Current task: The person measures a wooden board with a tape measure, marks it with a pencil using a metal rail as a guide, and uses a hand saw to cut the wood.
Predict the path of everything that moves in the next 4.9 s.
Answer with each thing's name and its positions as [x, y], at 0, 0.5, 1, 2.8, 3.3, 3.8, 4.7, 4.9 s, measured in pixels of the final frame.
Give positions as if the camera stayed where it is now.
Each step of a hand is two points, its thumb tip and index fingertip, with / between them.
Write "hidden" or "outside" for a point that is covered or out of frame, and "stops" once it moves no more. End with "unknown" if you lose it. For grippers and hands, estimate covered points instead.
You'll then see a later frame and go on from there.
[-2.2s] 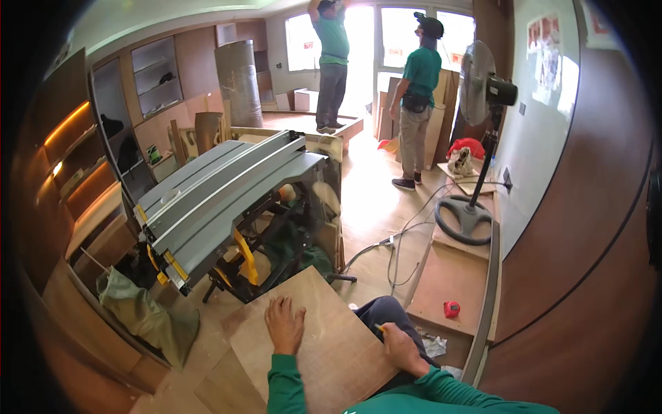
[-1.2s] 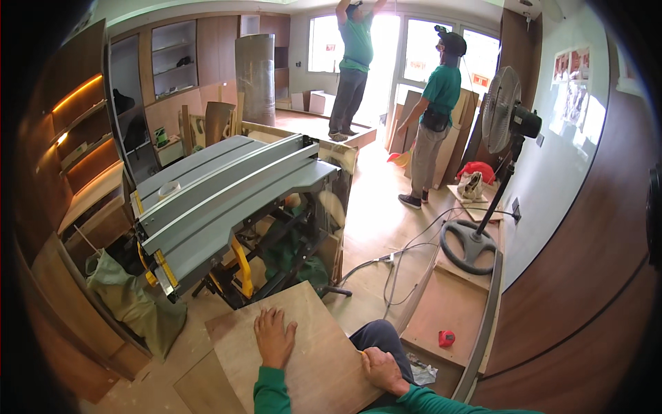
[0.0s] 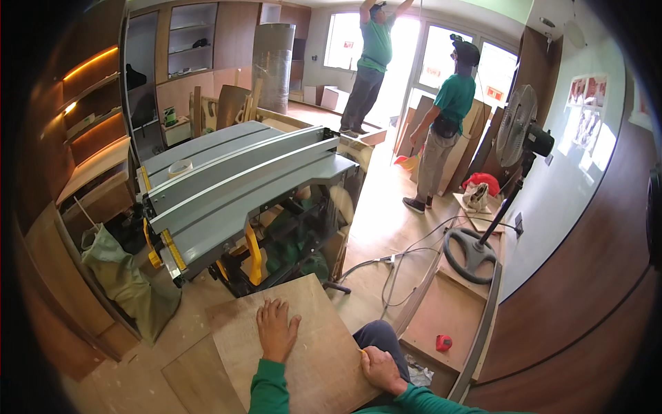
square plywood board: [297, 350] [295, 348] [294, 347] [295, 349] [294, 351] [297, 351] [324, 343] [319, 259]
left hand: [298, 318]/[286, 304] [297, 319]/[285, 305] [297, 320]/[286, 306] [295, 317]/[283, 303] [291, 318]/[279, 305] [295, 316]/[284, 301] [247, 355]/[246, 349] [188, 318]/[170, 284]

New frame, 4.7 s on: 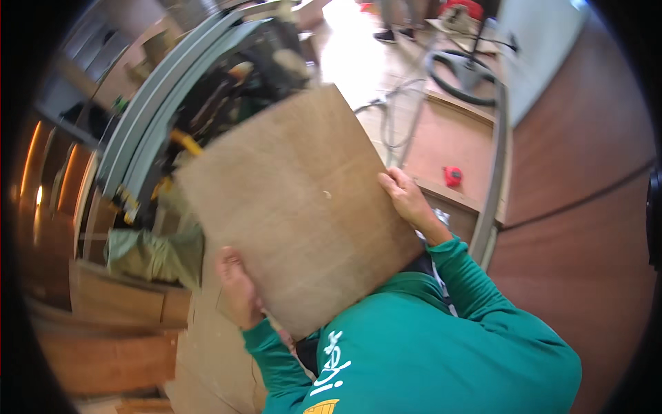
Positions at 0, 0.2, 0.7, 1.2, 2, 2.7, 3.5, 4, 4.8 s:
square plywood board: [300, 207] [238, 120] [316, 36] [349, 20] outside outside outside outside outside
left hand: [228, 251]/[232, 246] [123, 244]/[114, 226] [247, 29]/[236, 35] [297, 37]/[294, 46] outside outside outside outside outside
right hand: [381, 175]/[380, 179] [418, 153]/[412, 156] [450, 189]/[465, 177] [445, 187]/[467, 182] [448, 270]/[451, 275] [430, 127]/[432, 135] outside outside outside

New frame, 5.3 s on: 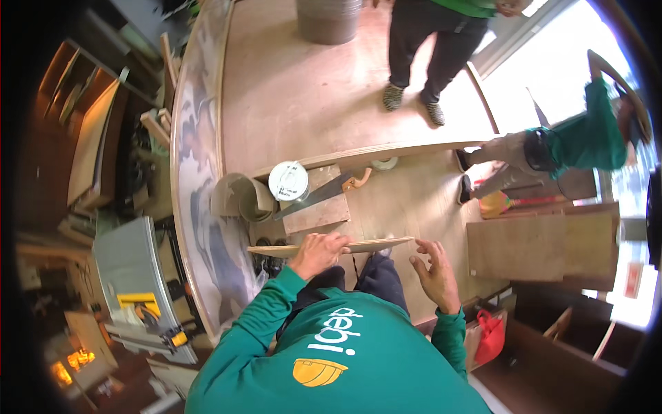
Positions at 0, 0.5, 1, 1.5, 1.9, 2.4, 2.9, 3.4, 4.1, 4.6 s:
square plywood board: [336, 247] [312, 217] [310, 270] [313, 273] [321, 275] [316, 278] [321, 237] [320, 233] [307, 240] [314, 247]
hand saw with wooden handle: [326, 193] [326, 193] [327, 194] [327, 199] [337, 210] [369, 217] [351, 220] [359, 230] [326, 248] [333, 258]
green tub with white lid: [289, 182] [289, 182] [289, 182] [289, 182] [289, 182] [289, 182] [289, 182] [289, 182] [289, 182] [319, 187]
left hand: [348, 250]/[348, 240] [283, 293]/[284, 294] [284, 329]/[290, 328] [307, 336]/[308, 332] [314, 333]/[317, 331] [319, 331]/[324, 331] [335, 271]/[336, 270] [325, 274]/[334, 270] [312, 290]/[322, 278] [317, 301]/[327, 292]
right hand: [414, 260]/[420, 242] [373, 202]/[366, 183] [369, 180]/[367, 179] [377, 195]/[374, 193] [386, 218]/[386, 215] [431, 210]/[430, 207] [436, 219]/[436, 213] [438, 230]/[438, 223] [345, 217]/[336, 203] [332, 189]/[345, 180]

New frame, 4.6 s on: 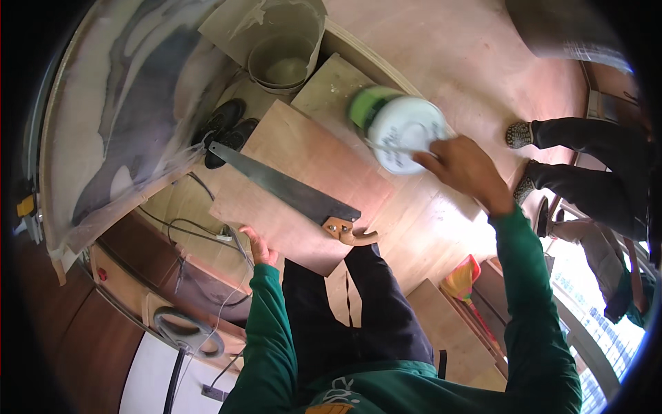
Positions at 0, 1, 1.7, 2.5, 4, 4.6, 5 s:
square plywood board: [300, 186] [326, 161] [330, 167] [347, 136] stops
hand saw with wooden handle: [297, 195] [311, 169] [330, 178] [347, 188] [253, 207] [229, 165] [289, 155]
green tub with white lid: [398, 129] [427, 207] stops
pair of black and grey shoes: [225, 132] [225, 132] [225, 132] [225, 132] [225, 132] [225, 132] [241, 131]
left hand: [237, 231]/[256, 223] [253, 198]/[270, 192] [272, 205]/[293, 192] [291, 168]/[299, 168] [270, 152]/[278, 152] [241, 166]/[232, 164] [224, 156]/[215, 149]
right hand: [418, 157]/[438, 163] [430, 227]/[438, 228] [380, 225]/[386, 206] [395, 241]/[407, 234] [347, 247]/[355, 222] [375, 248]/[381, 223] [361, 249]/[385, 217]

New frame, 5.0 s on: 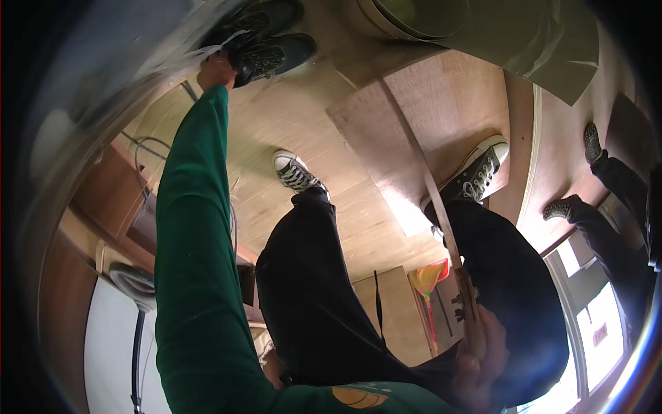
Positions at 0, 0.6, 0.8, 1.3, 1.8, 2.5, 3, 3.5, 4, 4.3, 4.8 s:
hand saw with wooden handle: [437, 207] outside outside [469, 377] [427, 123] [430, 139] stops
pair of black and grey shoes: [264, 43] [241, 176] [252, 236] [262, 304] [299, 327] [338, 335] [367, 357] [370, 351] [364, 336] [351, 339] [329, 312]
left hand: [226, 70]/[216, 58] [238, 178]/[234, 180] [236, 250]/[236, 244] [267, 302]/[270, 297] [310, 333]/[310, 325] [346, 330]/[347, 323] [375, 352]/[374, 342] [379, 345]/[374, 337] [371, 337]/[369, 323] [358, 337]/[357, 325] [333, 312]/[336, 306]
right hand: [459, 353]/[481, 309] [452, 339]/[470, 308] [455, 367]/[482, 343] [484, 284]/[504, 257] [450, 176]/[457, 154] [456, 218]/[459, 200] [302, 230]/[298, 223] [348, 274]/[338, 263] [354, 307]/[348, 295] [397, 309]/[392, 295] [404, 300]/[405, 276]

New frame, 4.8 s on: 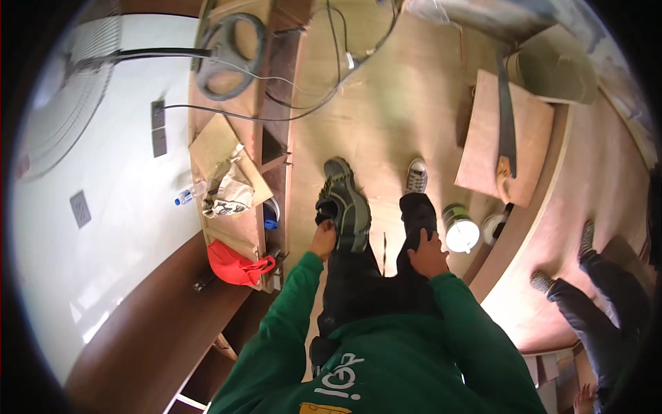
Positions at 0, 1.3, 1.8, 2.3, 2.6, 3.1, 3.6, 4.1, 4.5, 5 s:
pair of black and grey shoes: [343, 207] [348, 185] [373, 183] [366, 139] [383, 58] hidden hidden hidden hidden hidden
left hand: [332, 224]/[337, 222] [337, 183]/[345, 180] [340, 155]/[377, 166] [361, 115]/[384, 123] [323, 22]/[355, 39] unknown
right hand: [409, 253]/[425, 231] [406, 236]/[417, 227] [430, 252]/[428, 253] [409, 256]/[414, 248] [450, 233]/[448, 230] [497, 164]/[491, 167] [475, 203]/[473, 203] [541, 99]/[535, 101] [524, 144]/[520, 145] [536, 128]/[528, 132]

